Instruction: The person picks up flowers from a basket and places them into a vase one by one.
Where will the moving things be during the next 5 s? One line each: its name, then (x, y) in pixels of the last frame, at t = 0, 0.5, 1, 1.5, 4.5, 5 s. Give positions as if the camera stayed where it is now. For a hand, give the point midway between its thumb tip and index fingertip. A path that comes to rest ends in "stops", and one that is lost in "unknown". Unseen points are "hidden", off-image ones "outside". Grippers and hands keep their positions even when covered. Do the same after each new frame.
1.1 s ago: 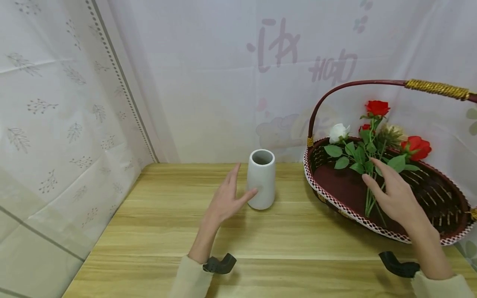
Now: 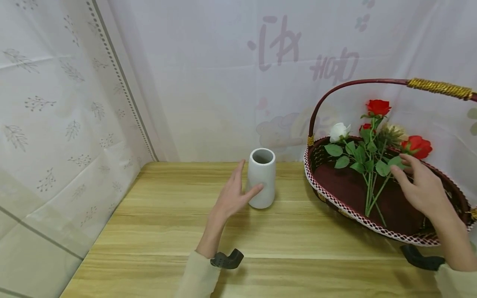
left hand: (247, 172) (251, 172) (255, 171) (257, 172) stops
right hand: (393, 160) (404, 160) (409, 163) (406, 165) (388, 170) unknown

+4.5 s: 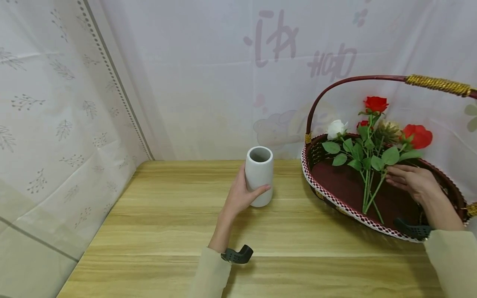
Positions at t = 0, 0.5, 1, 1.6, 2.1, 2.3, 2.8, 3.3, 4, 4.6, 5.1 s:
large red rose with leafy stem: (392, 161) hidden hidden (393, 145) (383, 145) (378, 145) (365, 145) (352, 147) (335, 149) (321, 149) (307, 146)

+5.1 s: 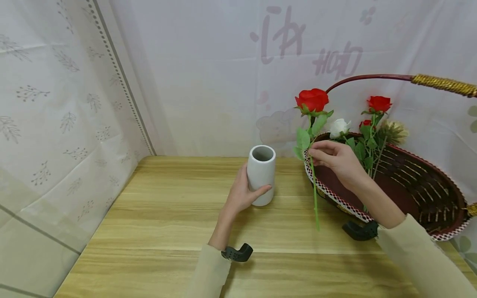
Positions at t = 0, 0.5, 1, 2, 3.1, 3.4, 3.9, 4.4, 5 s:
large red rose with leafy stem: (311, 143) (300, 137) (287, 127) (268, 99) (250, 81) (246, 86) (241, 101) (240, 111) (238, 120)
right hand: (304, 151) (294, 144) (283, 134) (264, 105) (245, 85) (241, 91) (236, 104) (236, 115) (235, 124)

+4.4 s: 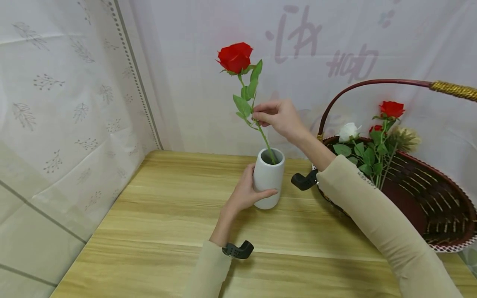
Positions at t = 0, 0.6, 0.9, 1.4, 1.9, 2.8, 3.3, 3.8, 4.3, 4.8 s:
large red rose with leafy stem: (251, 110) (249, 119) (248, 121) (246, 124) (245, 129) (245, 130) (246, 130) stops
right hand: (247, 114) (246, 123) (246, 126) (245, 131) (245, 137) (248, 140) (250, 140) (254, 138) (255, 139) (260, 141)

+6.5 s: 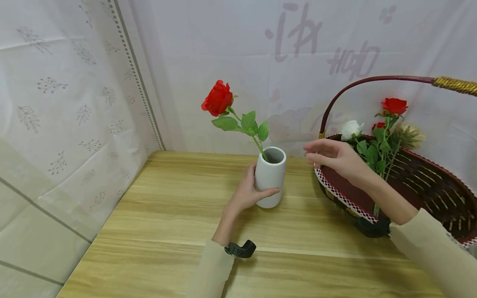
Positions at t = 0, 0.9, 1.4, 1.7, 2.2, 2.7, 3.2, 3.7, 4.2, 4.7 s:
right hand: (303, 153) (346, 147) (363, 143) (374, 139) (392, 137) (400, 139) (401, 146) (398, 153) (397, 158) (394, 162)

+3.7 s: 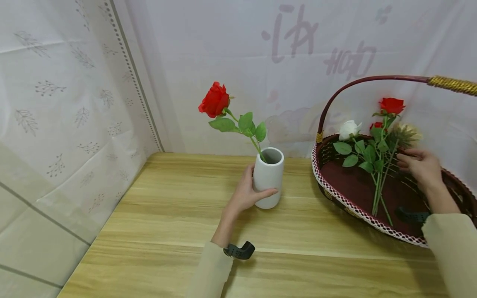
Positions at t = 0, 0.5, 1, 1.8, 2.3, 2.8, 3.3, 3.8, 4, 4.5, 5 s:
pale yellow flower with stem: (403, 137) (403, 137) (402, 138) (408, 140) (416, 141) (421, 139) (420, 134) (421, 131) (422, 130) (411, 127) (388, 130)
right hand: (396, 152) (394, 157) (392, 161) (389, 160) (396, 158) (401, 153) (402, 144) (406, 137) (409, 135) (401, 133) (378, 139)

